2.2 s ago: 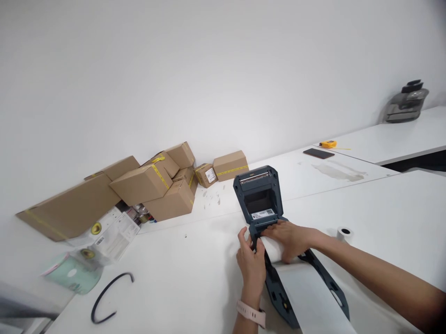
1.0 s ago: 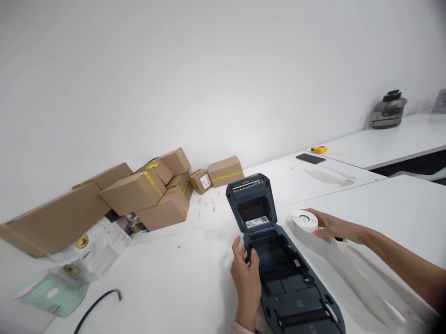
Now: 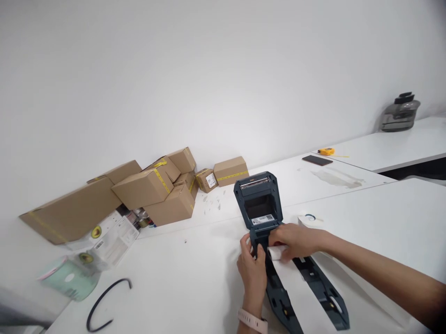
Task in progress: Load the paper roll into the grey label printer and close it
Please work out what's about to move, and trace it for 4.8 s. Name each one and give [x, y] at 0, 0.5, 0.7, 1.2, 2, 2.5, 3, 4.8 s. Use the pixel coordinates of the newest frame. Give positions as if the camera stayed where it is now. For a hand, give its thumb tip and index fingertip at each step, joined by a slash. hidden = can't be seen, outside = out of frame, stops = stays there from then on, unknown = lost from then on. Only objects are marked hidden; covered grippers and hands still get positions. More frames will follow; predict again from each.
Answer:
grey label printer: [280, 256] [280, 256] [281, 255] [281, 252] [281, 252] [286, 257] [288, 268] [290, 272]
left hand: [258, 244]/[252, 235] [262, 245]/[253, 234] [262, 245]/[253, 234] [283, 282]/[274, 254] unknown
right hand: [286, 262]/[280, 257] [269, 254]/[265, 245] unknown

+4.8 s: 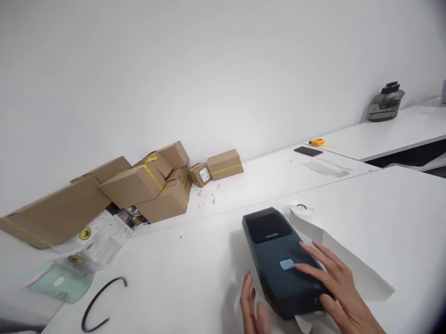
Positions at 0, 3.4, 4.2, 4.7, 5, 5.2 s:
grey label printer: [282, 260] [273, 244] stops
large white paper roll: [301, 214] [279, 223] [265, 243] [267, 244] [271, 244] [271, 244]
right hand: [313, 287]/[296, 263] [285, 236]/[269, 214] [273, 261]/[254, 235] [271, 262]/[254, 234] [262, 235]/[255, 224] [248, 167]/[243, 166]

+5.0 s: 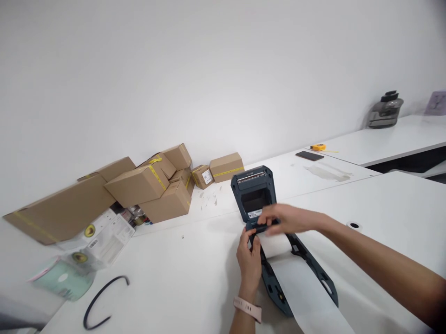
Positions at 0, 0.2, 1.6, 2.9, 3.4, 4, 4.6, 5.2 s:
grey label printer: [274, 245] [273, 244] [284, 259] [286, 259] [283, 258] [287, 260] [284, 242] [274, 242]
left hand: [254, 236]/[256, 230] [255, 235]/[256, 229] outside/[302, 312] unknown
right hand: [266, 233]/[258, 223] [252, 167]/[247, 167] [329, 306]/[301, 275] [336, 284]/[308, 269] [308, 276]/[290, 264] [347, 280]/[324, 249] [306, 221]/[290, 199] [260, 168]/[258, 164]

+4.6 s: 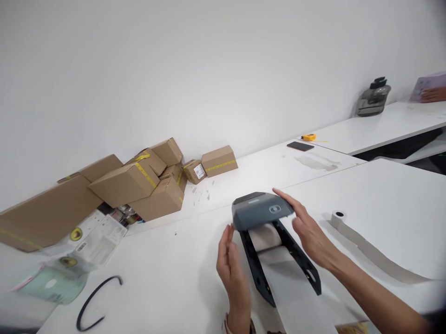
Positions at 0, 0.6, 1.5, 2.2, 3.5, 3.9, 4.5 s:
large white paper roll: [265, 238] [265, 238] [261, 238] hidden [284, 201] stops
small white paper roll: [339, 219] [339, 219] [339, 219] hidden hidden [257, 237] hidden
left hand: [230, 242]/[228, 229] [242, 228]/[237, 222] [242, 228]/[233, 220] [243, 228]/[231, 220] [244, 229]/[233, 220] [242, 230]/[233, 221] [250, 227]/[237, 219]
right hand: [291, 217]/[277, 193] [248, 162]/[247, 158] [269, 250]/[248, 232] unknown

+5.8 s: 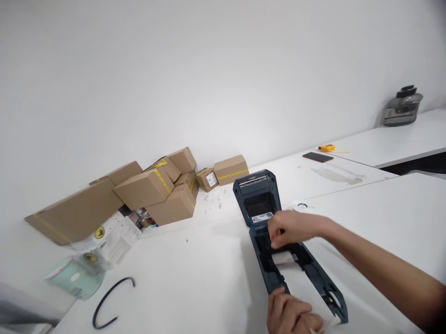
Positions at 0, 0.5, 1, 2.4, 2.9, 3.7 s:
grey label printer: [280, 250] [280, 251] [286, 267] [289, 266] [287, 266] [281, 248]
right hand: [269, 243]/[275, 243] [266, 179]/[255, 184] [338, 318]/[307, 289] [329, 299]/[302, 274] [313, 289]/[292, 273] [289, 208]/[286, 186]

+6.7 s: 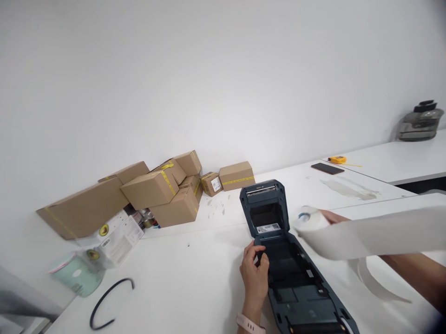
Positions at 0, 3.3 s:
grey label printer: [286, 262] [296, 283]
left hand: [262, 255]/[265, 249] [281, 331]/[260, 307]
right hand: [310, 233]/[295, 223] outside/[315, 311]

